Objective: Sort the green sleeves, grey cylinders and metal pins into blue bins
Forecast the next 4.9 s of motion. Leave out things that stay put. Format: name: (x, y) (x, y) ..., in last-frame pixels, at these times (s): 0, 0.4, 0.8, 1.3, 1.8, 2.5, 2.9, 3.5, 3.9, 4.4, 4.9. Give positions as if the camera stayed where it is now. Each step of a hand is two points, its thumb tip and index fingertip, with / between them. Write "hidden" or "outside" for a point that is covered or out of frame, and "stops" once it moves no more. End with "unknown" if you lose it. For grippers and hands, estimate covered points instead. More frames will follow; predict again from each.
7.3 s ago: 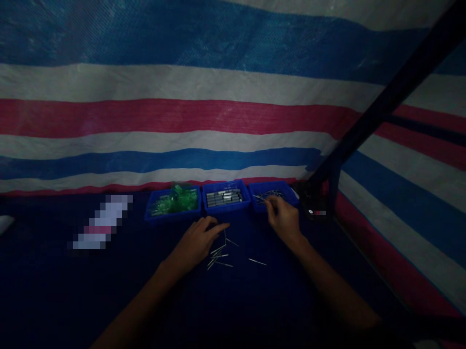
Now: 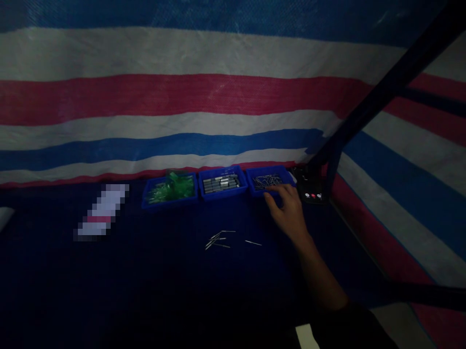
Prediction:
thin metal pin: hidden hidden hidden hidden hidden (220, 226) (277, 177) hidden hidden hidden hidden
thin metal pin: hidden hidden hidden hidden hidden hidden hidden (215, 232) (227, 218) hidden hidden
right hand: (266, 195)/(266, 190) (230, 233)/(227, 227) (229, 223)/(230, 227) (231, 220)/(229, 224) (246, 205)/(247, 198) (228, 226)/(226, 228) (284, 182)/(284, 181) (221, 237)/(218, 236) (235, 217)/(234, 220) (231, 221)/(229, 214) (224, 236)/(221, 236)

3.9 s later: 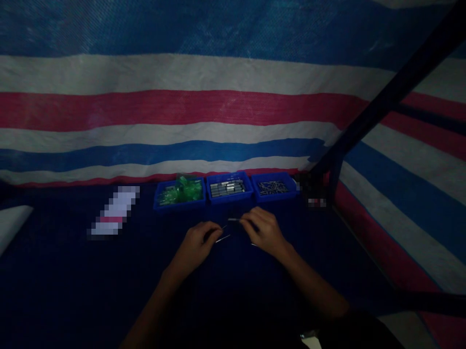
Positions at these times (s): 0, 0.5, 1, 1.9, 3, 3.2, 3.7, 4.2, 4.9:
thin metal pin: (259, 246) (259, 246) (259, 246) (259, 246) (259, 246) (259, 246) (259, 246) (236, 224) hidden
thin metal pin: hidden hidden hidden hidden (222, 236) (224, 233) (259, 194) hidden hidden
left hand: (221, 231)/(223, 234) (222, 242)/(224, 245) (221, 230)/(224, 227) (214, 229)/(218, 224) (218, 237)/(221, 238) (220, 231)/(217, 233) (249, 239)/(249, 228) (234, 221)/(234, 236) (243, 207)/(239, 196)
right hand: (242, 219)/(241, 222) (239, 223)/(236, 216) (231, 238)/(228, 237) (233, 228)/(231, 210) (252, 210)/(251, 202) (228, 236)/(226, 231) (265, 194)/(262, 197) (237, 230)/(235, 224) (271, 192)/(279, 188)

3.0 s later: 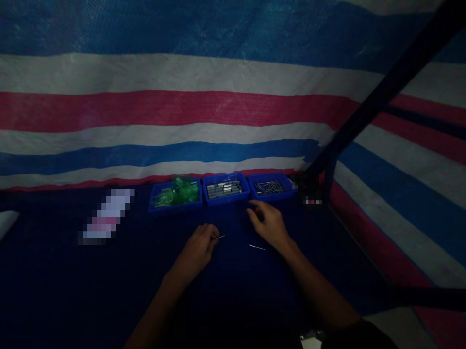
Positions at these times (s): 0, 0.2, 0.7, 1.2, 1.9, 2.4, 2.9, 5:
blue plastic bin: (271, 187) (271, 187) (271, 187) (271, 187) (271, 187) (277, 206) (283, 218) (275, 212)
blue plastic bin: (226, 188) (226, 188) (226, 188) (226, 188) (226, 188) (227, 203) (227, 195) (225, 192)
bunch of metal pins: (269, 188) (269, 188) (269, 188) (269, 188) (268, 188) (276, 207) (283, 221) hidden
bunch of grey cylinders: (224, 189) (224, 189) (224, 189) (224, 189) (224, 188) (228, 202) (226, 197) (225, 194)
thin metal pin: (257, 247) (257, 247) (257, 247) (234, 226) hidden hidden hidden hidden
thin metal pin: (219, 238) (221, 235) (256, 195) hidden hidden hidden hidden hidden
left hand: (215, 239)/(218, 240) (217, 233)/(214, 234) (246, 241)/(246, 229) (231, 223)/(231, 238) (240, 207)/(236, 197) (230, 212)/(225, 213) (221, 216)/(220, 195) unknown
right hand: (249, 211)/(248, 203) (225, 238)/(223, 232) (262, 194)/(259, 197) (234, 231)/(232, 225) (267, 192)/(275, 188) (281, 208)/(284, 217) (301, 219)/(297, 209) (268, 229)/(273, 218)

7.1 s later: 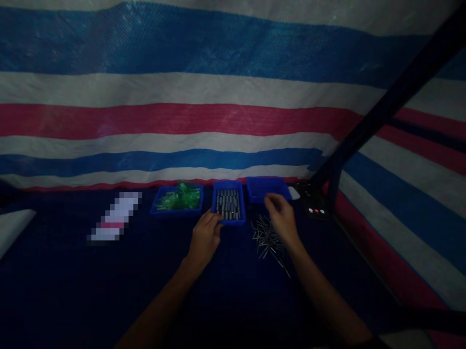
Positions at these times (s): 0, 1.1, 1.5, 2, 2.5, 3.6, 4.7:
blue plastic bin: (229, 203) (233, 221) (237, 214) (226, 215) (227, 217) (246, 219) (241, 212)
bunch of grey cylinders: (229, 204) (234, 216) (232, 209) hidden hidden (232, 229) (209, 226)
left hand: (220, 222)/(226, 221) (228, 222)/(227, 206) (228, 213)/(227, 198) (213, 215)/(222, 212) unknown
right hand: (268, 196)/(267, 194) (241, 225)/(251, 210) (234, 222)/(251, 208) (218, 226)/(238, 209) (221, 229)/(239, 211) (249, 229)/(266, 222) (239, 225)/(253, 214)

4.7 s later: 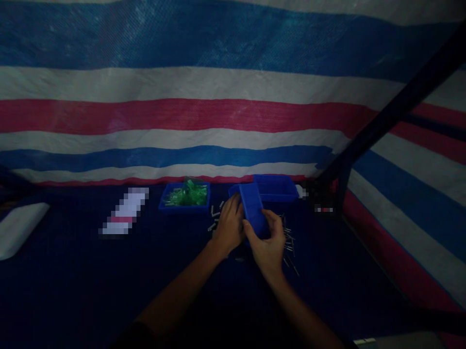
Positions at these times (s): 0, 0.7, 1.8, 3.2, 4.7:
blue plastic bin: (250, 208) (229, 212) (238, 181) (233, 187) (233, 187)
blue plastic bin: (185, 197) (185, 197) (185, 197) (207, 230) (230, 214)
bunch of grey cylinders: (218, 221) (233, 251) (237, 248) (227, 261) (227, 261)
bunch of green sleeves: (188, 194) (188, 194) (188, 194) (206, 229) (237, 244)
left hand: (248, 219)/(250, 200) (235, 220)/(234, 212) (245, 224)/(238, 206) (198, 248)/(201, 202) (212, 223)/(210, 224)
right hand: (247, 221)/(261, 211) (234, 230)/(233, 205) (240, 169)/(235, 168) (230, 211)/(218, 208) (249, 229)/(243, 200)

